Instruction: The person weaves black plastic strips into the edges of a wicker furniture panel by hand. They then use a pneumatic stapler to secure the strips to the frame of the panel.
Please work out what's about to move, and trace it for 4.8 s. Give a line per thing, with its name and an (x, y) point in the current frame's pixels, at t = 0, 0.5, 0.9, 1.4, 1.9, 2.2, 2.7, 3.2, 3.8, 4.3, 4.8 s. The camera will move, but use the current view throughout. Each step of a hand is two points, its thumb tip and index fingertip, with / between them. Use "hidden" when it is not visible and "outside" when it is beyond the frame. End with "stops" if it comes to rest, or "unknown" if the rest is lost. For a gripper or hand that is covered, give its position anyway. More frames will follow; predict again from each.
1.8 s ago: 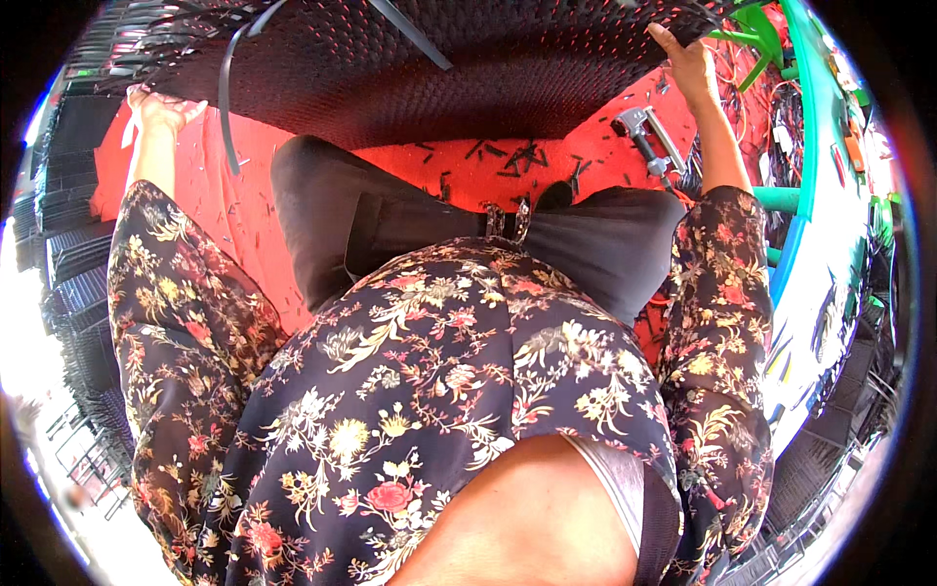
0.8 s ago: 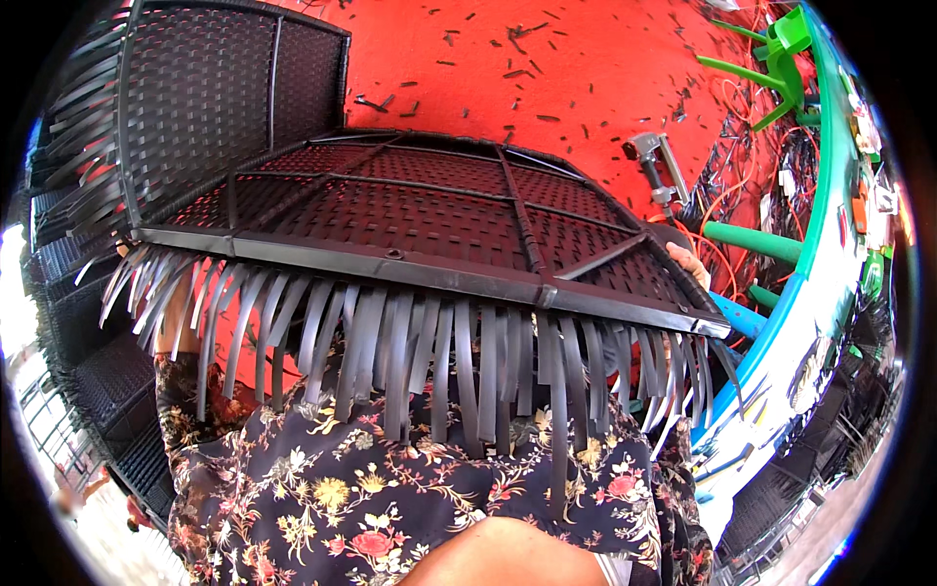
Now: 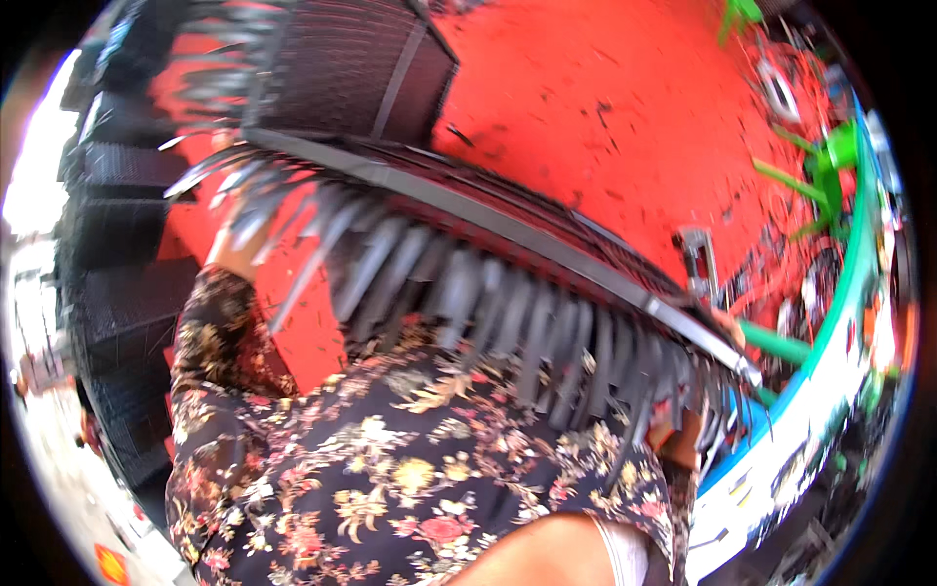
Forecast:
black woven wicker panel: (439, 190) (486, 118) (516, 118) (559, 109) (559, 109) (559, 109) (645, 151) (678, 166) (672, 159) (671, 167) (668, 167)
left hand: (221, 105)/(269, 96) (280, 67)/(328, 63) (288, 45)/(333, 47) (459, 117)/(454, 109) (621, 232)/(642, 172) (676, 123)/(701, 56) (673, 99)/(618, 44) (664, 83)/(622, 32) (655, 74)/(611, 25) (663, 79)/(623, 29) (666, 81)/(613, 27)
right hand: (711, 331)/(703, 325) (698, 338)/(712, 316) outside unknown

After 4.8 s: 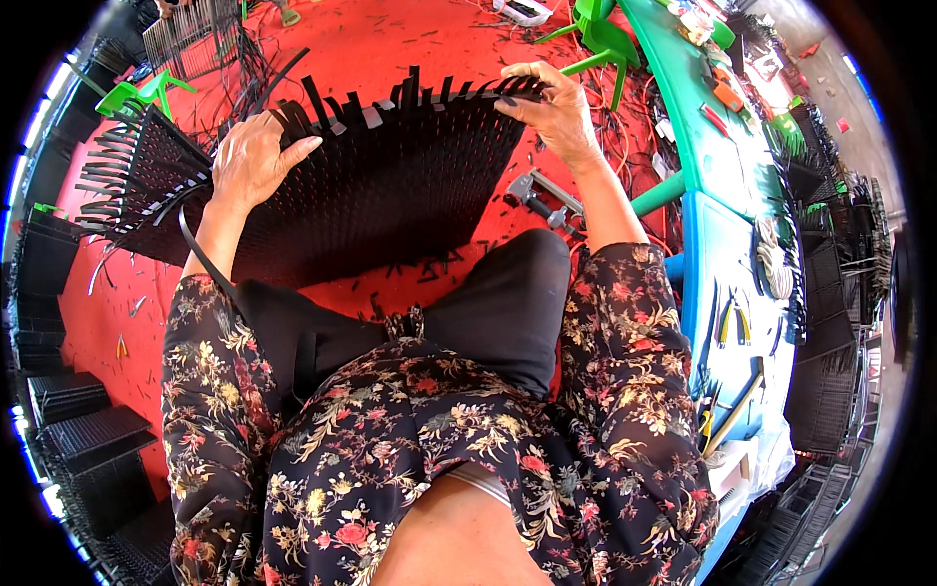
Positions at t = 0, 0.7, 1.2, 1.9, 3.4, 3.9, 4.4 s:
black woven wicker panel: (359, 190) (357, 189) (356, 190) (355, 193) (338, 193) (321, 201) (304, 212)
left hand: (316, 140)/(274, 135) (319, 140)/(274, 135) (321, 138)/(277, 132) (326, 138)/(277, 134) (327, 136)/(284, 131) (327, 137)/(294, 122) (333, 134)/(294, 121)
right hand: (496, 104)/(506, 80) (493, 99)/(505, 66) (486, 102)/(501, 74) (474, 110)/(488, 85) (444, 88)/(431, 61) (431, 92)/(419, 79) (407, 122)/(391, 96)

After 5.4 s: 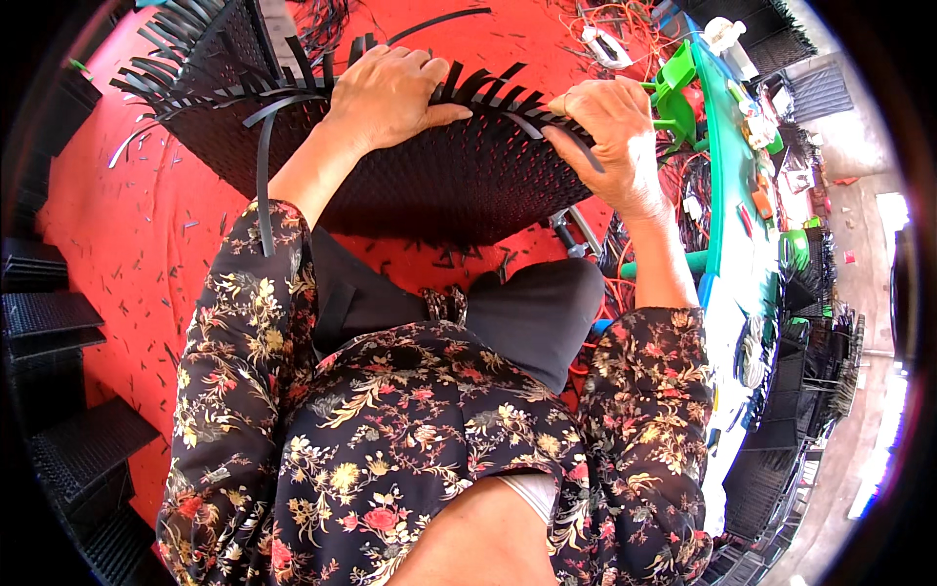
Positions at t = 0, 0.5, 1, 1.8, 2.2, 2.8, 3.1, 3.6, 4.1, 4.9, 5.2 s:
black woven wicker panel: (410, 168) (403, 170) (399, 171) (402, 174) (400, 173) (395, 179) (400, 179) (386, 177) stops
left hand: (458, 109)/(423, 76) (459, 113)/(423, 81) (467, 113)/(431, 80) (472, 119)/(431, 83) (474, 122)/(439, 80) (473, 125)/(448, 78) (473, 121)/(462, 56) (463, 216)/(476, 155) (474, 178)/(452, 98) (485, 193)/(465, 107) (486, 194)/(467, 109)
right hand: (553, 126)/(557, 109) (543, 122)/(536, 90) (527, 105)/(527, 91) (513, 106)/(517, 74) (503, 100)/(516, 87) (477, 85)/(468, 60) (485, 77)/(480, 72) (498, 93)/(500, 86) (506, 117)/(505, 112) (461, 92)/(481, 79) (464, 101)/(466, 66)

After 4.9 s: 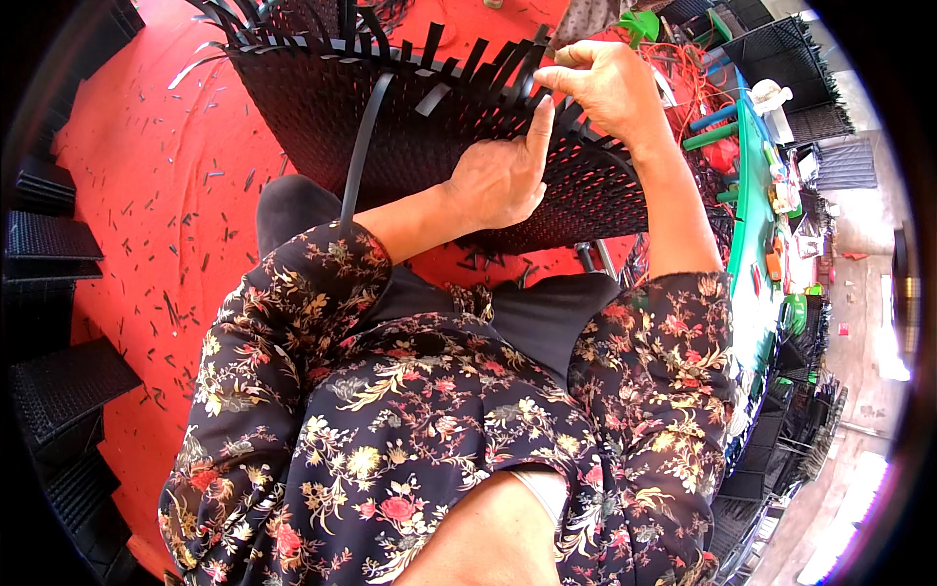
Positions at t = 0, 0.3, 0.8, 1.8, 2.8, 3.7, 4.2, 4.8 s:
left hand: (534, 187)/(538, 98) (535, 188)/(538, 101) (534, 185)/(539, 100) (505, 170)/(499, 87) (499, 185)/(494, 98) (506, 159)/(495, 72) (483, 159)/(467, 82) (506, 138)/(506, 63)
right hand: (543, 81)/(558, 76) (543, 90)/(548, 59) (522, 87)/(528, 76) (538, 99)/(548, 102) (540, 77)/(540, 70) (489, 70)/(495, 52) (528, 63)/(531, 54) (538, 75)/(538, 64)

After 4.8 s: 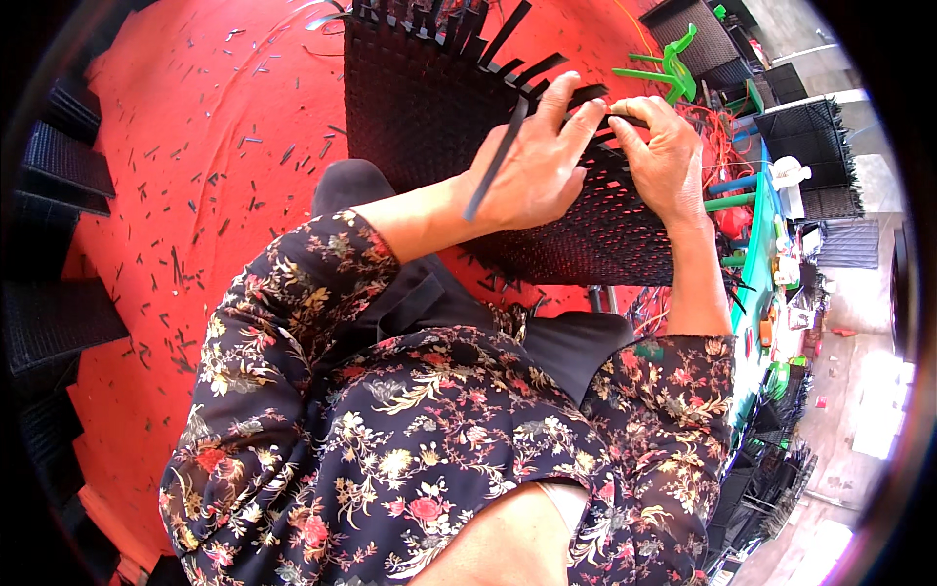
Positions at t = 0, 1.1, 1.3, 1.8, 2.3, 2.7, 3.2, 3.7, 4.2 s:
left hand: (573, 170)/(593, 101) (517, 184)/(546, 130) (528, 171)/(561, 111) (545, 170)/(554, 124) (528, 188)/(553, 147) (505, 157)/(529, 115) (516, 153)/(546, 100) (527, 162)/(558, 98) (501, 139)/(534, 92)
right hand: (615, 119)/(617, 109) (576, 103)/(573, 95) (576, 104)/(574, 97) (519, 92)/(528, 40) (544, 82)/(551, 80) (548, 90)/(545, 81) (540, 114)/(539, 90) (519, 37)/(514, 15) (545, 43)/(544, 31)

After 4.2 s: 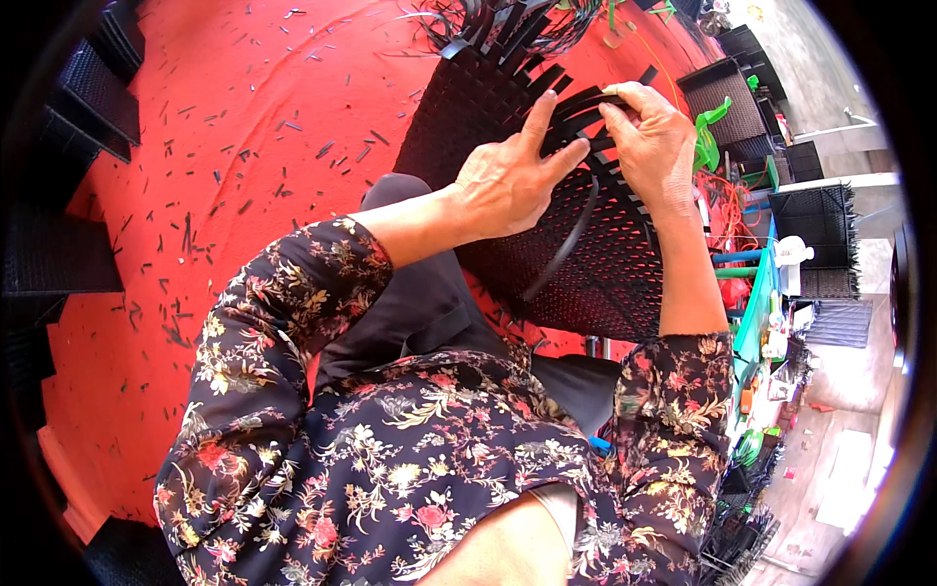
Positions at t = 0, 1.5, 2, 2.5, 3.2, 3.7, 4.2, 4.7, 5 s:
black woven wicker panel: (530, 198) (537, 197) (535, 193) (533, 193) (531, 192) (535, 198) (536, 210) (524, 229) (541, 242)
left hand: (545, 182)/(586, 146) (536, 159)/(570, 108) (542, 164)/(570, 107) (512, 152)/(529, 104) (527, 139)/(545, 82) (524, 143)/(552, 86) (488, 138)/(507, 77) (409, 203)/(419, 161) (556, 281)/(605, 269)
right hand: (606, 104)/(607, 93) (587, 81)/(595, 80) (552, 42)/(570, 17) (574, 47)/(573, 47) (516, 65)/(520, 8) (553, 40)/(556, 28) (646, 319)/(659, 317) (651, 363)/(665, 360) (637, 306)/(659, 304)

